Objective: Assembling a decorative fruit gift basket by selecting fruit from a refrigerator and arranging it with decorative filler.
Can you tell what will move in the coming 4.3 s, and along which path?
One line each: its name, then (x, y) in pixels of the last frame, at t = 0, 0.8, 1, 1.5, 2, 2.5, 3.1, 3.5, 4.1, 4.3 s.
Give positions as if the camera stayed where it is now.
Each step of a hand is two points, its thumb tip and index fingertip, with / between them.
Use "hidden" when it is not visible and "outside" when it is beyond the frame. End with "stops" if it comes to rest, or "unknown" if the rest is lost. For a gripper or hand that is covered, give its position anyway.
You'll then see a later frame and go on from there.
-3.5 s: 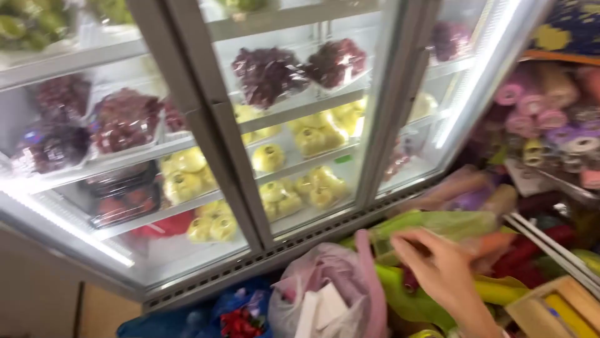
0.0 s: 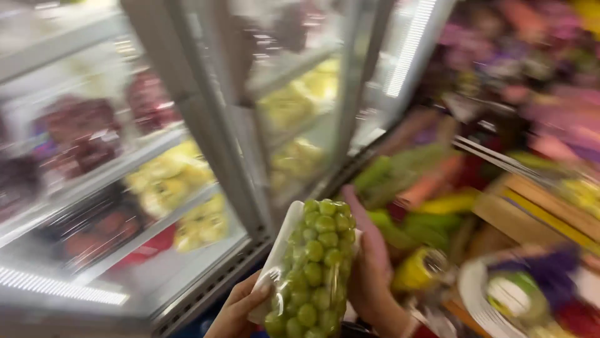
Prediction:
bunch of green grapes: (314, 270) outside outside outside outside outside outside outside outside outside
white foam tray: (284, 249) outside outside outside outside outside outside outside outside outside
clear plastic wrap: (311, 270) outside outside outside outside outside outside outside outside outside
left hand: (271, 286)/(290, 274) outside outside outside outside outside outside outside outside outside
right hand: (351, 197)/(320, 197) outside outside outside outside outside outside outside outside outside

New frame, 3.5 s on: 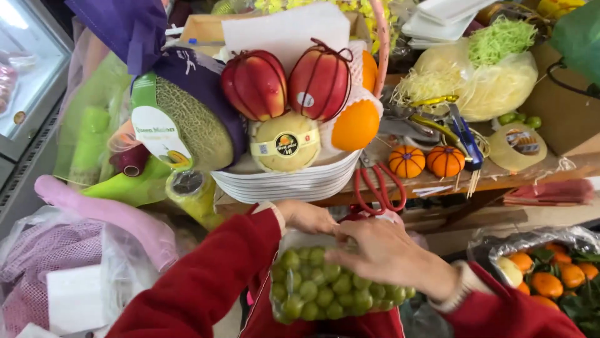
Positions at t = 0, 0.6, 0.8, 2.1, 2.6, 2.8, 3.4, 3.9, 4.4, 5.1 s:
bunch of green grapes: (333, 284) (321, 296) (324, 298) (320, 279) (320, 279) (320, 279) (320, 279) (320, 279) (320, 279) (324, 283)
white foam tray: (309, 242) (322, 251) (328, 255) (321, 287) (321, 287) (321, 287) (321, 287) (321, 287) (321, 287) (321, 295)
clear plastic wrap: (330, 280) (315, 287) (317, 289) (309, 313) (360, 305) (362, 300) (293, 323) (290, 332) (255, 310) (293, 330)
left hand: (344, 236)/(336, 245) (313, 235)/(318, 253) (316, 268)/(307, 274) (289, 293)/(281, 293) (283, 328)/(275, 326) (275, 333)/(266, 337) outside/(253, 333) outside (234, 300)/(234, 301) (256, 309)/(267, 296)
right hand: (322, 253)/(339, 249) (315, 252)/(316, 259) (331, 258)/(339, 267) (343, 301)/(351, 308) (447, 289)/(441, 290) (486, 282)/(483, 282) (312, 318)/(316, 310) outside (393, 312)/(392, 299) (373, 294)/(382, 240)

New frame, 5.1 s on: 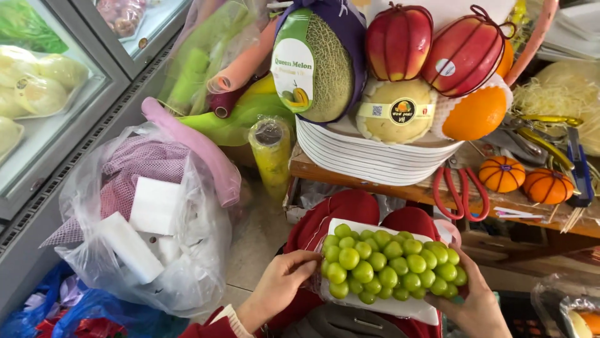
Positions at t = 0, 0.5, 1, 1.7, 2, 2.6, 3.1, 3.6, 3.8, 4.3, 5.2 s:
bunch of green grapes: (389, 266) (392, 261) (433, 243) outside outside outside outside outside outside outside outside
left hand: (315, 266)/(325, 259) (342, 249)/(332, 237) (360, 235)/(340, 207) (562, 127)/(469, 97) outside outside outside outside outside outside outside
right hand: (427, 297)/(452, 247) (427, 293)/(454, 243) (495, 246)/(506, 214) outside unknown

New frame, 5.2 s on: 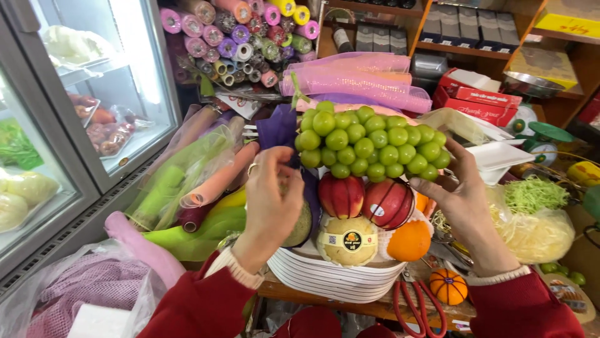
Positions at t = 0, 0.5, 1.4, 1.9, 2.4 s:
bunch of green grapes: (368, 144) (365, 143) (366, 148) (363, 159) (367, 157)
left hand: (297, 173)/(296, 153) (314, 145)/(299, 129) (333, 101)/(324, 93) (336, 115)/(330, 107) (340, 109)/(331, 101)
right hand: (414, 183)/(443, 139) (414, 175)/(444, 140) (422, 153)/(435, 118) (424, 158)/(434, 125) (427, 154)/(437, 120)

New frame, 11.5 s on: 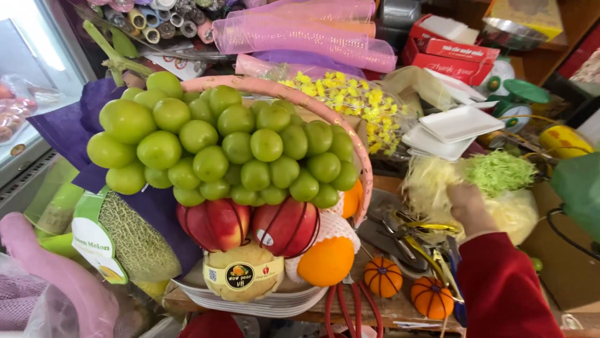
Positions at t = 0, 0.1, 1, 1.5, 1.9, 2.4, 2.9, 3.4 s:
clump of pale yellow shredded paper: (433, 186) (445, 180) outside outside outside outside outside outside
right hand: (443, 181)/(458, 189) (472, 174)/(471, 178) outside outside outside outside outside outside

